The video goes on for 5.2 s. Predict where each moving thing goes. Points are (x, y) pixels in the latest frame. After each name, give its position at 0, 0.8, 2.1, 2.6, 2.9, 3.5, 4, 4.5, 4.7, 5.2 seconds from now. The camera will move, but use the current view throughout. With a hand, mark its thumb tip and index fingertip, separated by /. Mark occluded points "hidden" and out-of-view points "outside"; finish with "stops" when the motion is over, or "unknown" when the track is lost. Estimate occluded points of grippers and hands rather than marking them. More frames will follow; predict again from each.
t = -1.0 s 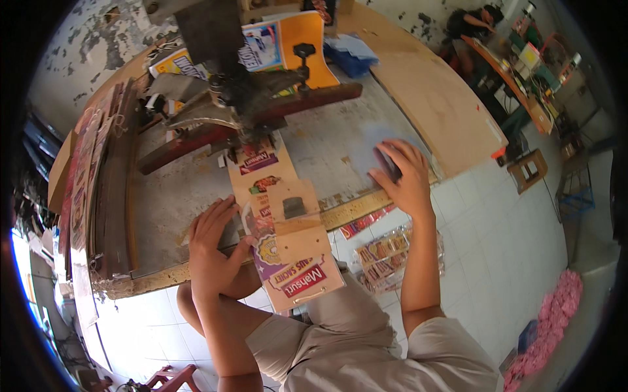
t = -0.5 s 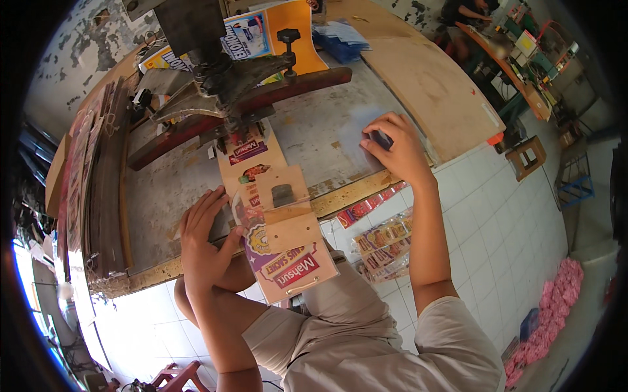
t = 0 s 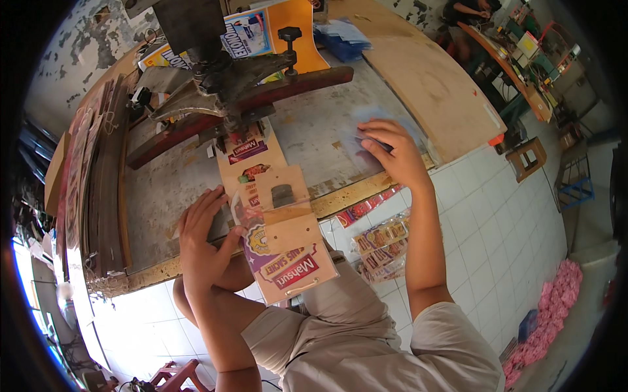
small clear plastic sheet: hidden hidden hidden (380, 142) (389, 135) (396, 135) (410, 138) (275, 189) stops
right hand: (363, 143)/(363, 134) (379, 134)/(374, 128) (367, 156)/(362, 137) (372, 144)/(365, 133) (390, 128)/(400, 110) (400, 139)/(403, 115) (420, 129)/(423, 123) (290, 186)/(278, 167) (298, 196)/(272, 163) (305, 192)/(286, 147)

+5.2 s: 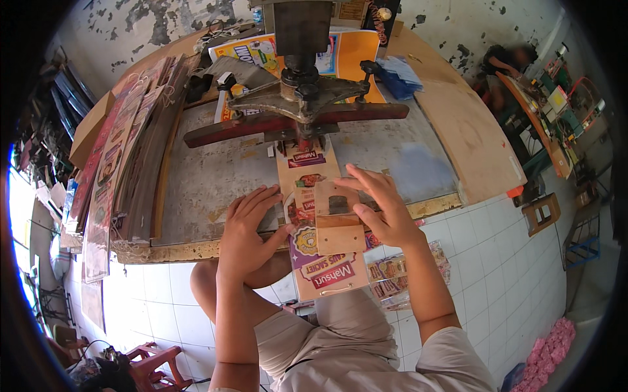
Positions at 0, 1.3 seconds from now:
left hand: (288, 229)/(279, 197) (324, 247)/(321, 204)
right hand: (357, 206)/(350, 164) (356, 220)/(361, 178)

